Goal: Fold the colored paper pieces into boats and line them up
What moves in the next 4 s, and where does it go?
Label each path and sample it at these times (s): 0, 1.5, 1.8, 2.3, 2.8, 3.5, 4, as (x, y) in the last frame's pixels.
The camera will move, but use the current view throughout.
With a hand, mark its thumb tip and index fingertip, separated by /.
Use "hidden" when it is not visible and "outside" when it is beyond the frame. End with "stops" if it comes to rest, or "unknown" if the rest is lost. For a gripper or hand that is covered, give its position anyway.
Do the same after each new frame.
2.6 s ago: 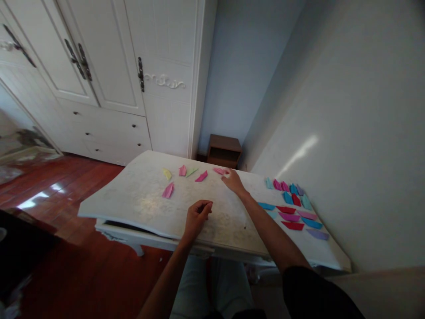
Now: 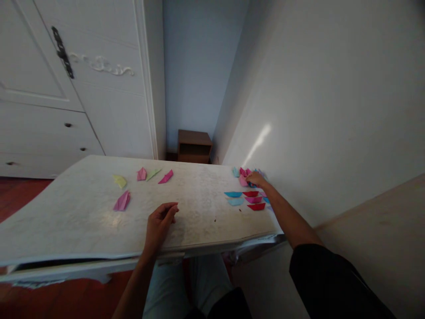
pink origami piece: (122, 201) (122, 201) (122, 201) (123, 201) (141, 207) (180, 211) (199, 216)
left hand: (176, 207)/(176, 204) (177, 207)/(176, 205) (157, 206)/(157, 204) (121, 205)/(117, 206) (138, 213)/(132, 209) (179, 217)/(175, 216) (200, 218)/(194, 220)
right hand: (247, 180)/(248, 184) (230, 200)/(223, 198) (205, 225)/(199, 229) (206, 224)/(201, 226) (208, 222)/(202, 224) (209, 221)/(202, 223) (203, 229)/(199, 221)

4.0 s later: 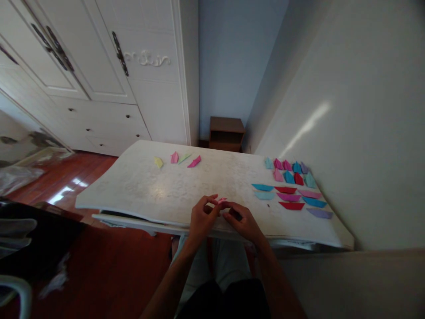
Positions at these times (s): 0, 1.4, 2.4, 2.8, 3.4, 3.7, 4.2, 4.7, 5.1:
pink origami piece: (221, 202) (249, 165) (260, 166) (262, 164) stops
left hand: (222, 204)/(216, 205) (251, 166)/(246, 166) (261, 163)/(255, 162) (267, 167)/(262, 161) (261, 162)/(258, 157) (249, 173)/(247, 174) (195, 196)/(191, 200) (196, 197)/(193, 202) (196, 199)/(193, 203)
right hand: (224, 215)/(221, 207) (228, 209)/(223, 207) (228, 210)/(222, 208) (227, 211)/(222, 208) (227, 211)/(222, 209) (228, 210)/(223, 209) (221, 201)/(219, 202) (177, 160)/(178, 158) (173, 159)/(174, 159)

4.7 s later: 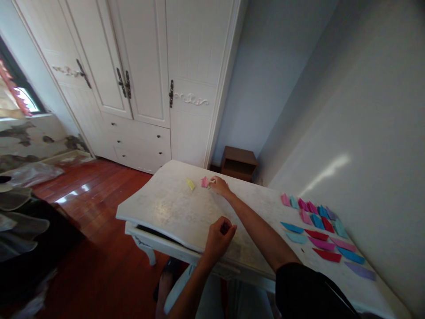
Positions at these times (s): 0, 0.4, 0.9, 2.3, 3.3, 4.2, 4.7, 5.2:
pink origami piece: (205, 183) (202, 182) (223, 192) (271, 222) (297, 212) stops
left hand: (236, 226)/(231, 230) (235, 228)/(231, 232) (235, 227)/(231, 232) (253, 223)/(250, 225) (255, 227)/(250, 229) (255, 227)/(250, 229) (246, 217)/(243, 223) (224, 191)/(220, 189)
right hand: (210, 184)/(210, 182) (205, 183)/(206, 182) (226, 195)/(227, 197) (278, 225)/(272, 227) (311, 208)/(303, 205) (291, 217)/(289, 217) (267, 244)/(282, 260) (270, 243)/(278, 261)

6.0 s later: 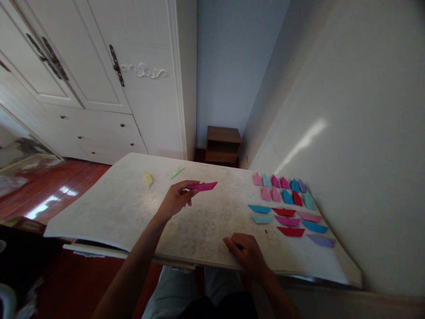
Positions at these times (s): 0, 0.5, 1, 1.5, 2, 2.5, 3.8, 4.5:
magenta paper boat: (205, 187) (242, 207) (271, 223) (275, 236) (271, 230) (273, 230) hidden hidden
light green paper boat: (177, 172) (177, 172) (177, 172) (177, 172) (177, 172) (177, 172) (174, 175) (186, 185)
left hand: (198, 190)/(199, 184) (231, 209)/(224, 207) (256, 216)/(251, 219) (257, 228)/(254, 228) (253, 226)/(250, 228) (258, 234)/(258, 226) (193, 225)/(191, 229) (186, 218)/(184, 224)
right hand: (226, 239)/(238, 252) (230, 238)/(235, 254) (231, 240)/(235, 254) (232, 244)/(241, 258) (232, 244)/(242, 258) (231, 245)/(241, 260) (180, 174)/(175, 172) (189, 188)/(187, 188)

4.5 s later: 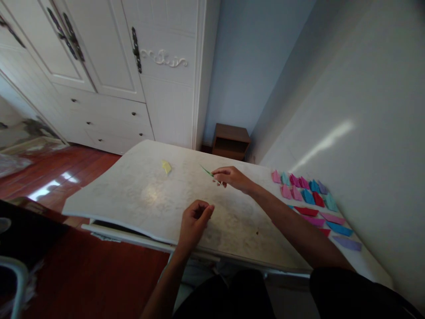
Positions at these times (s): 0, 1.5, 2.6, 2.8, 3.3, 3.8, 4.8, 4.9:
light green paper boat: (210, 174) (227, 211) (245, 202) (257, 199) stops
left hand: (214, 206)/(209, 212) (222, 216)/(219, 221) (222, 216)/(219, 211) (222, 216)/(219, 213) (221, 216)/(219, 214) (220, 215)/(219, 214) (170, 170)/(167, 167) (166, 171)/(167, 165)
right hand: (214, 177)/(210, 177) (242, 212)/(239, 208) (259, 201)/(255, 197) (269, 196)/(265, 195) (263, 209)/(256, 200) (253, 216)/(253, 206) (258, 239)/(262, 249) (258, 239)/(262, 249)

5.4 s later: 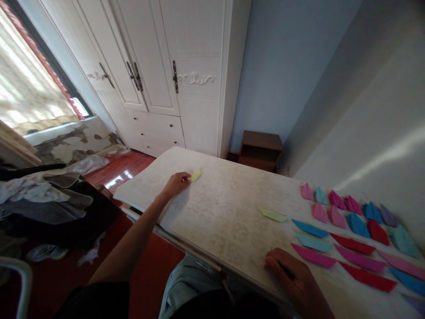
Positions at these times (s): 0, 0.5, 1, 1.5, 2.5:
yellow paper boat: (196, 175) (203, 180) (232, 197) (273, 237) (283, 229)
left hand: (189, 180)/(191, 177) (195, 180)/(196, 179) (220, 195)/(222, 190) (261, 231)/(258, 231) (273, 222)/(269, 224)
right hand: (268, 260)/(272, 274) (268, 259)/(272, 274) (269, 255)/(269, 265) (283, 248)/(277, 256) (276, 249)/(275, 270)

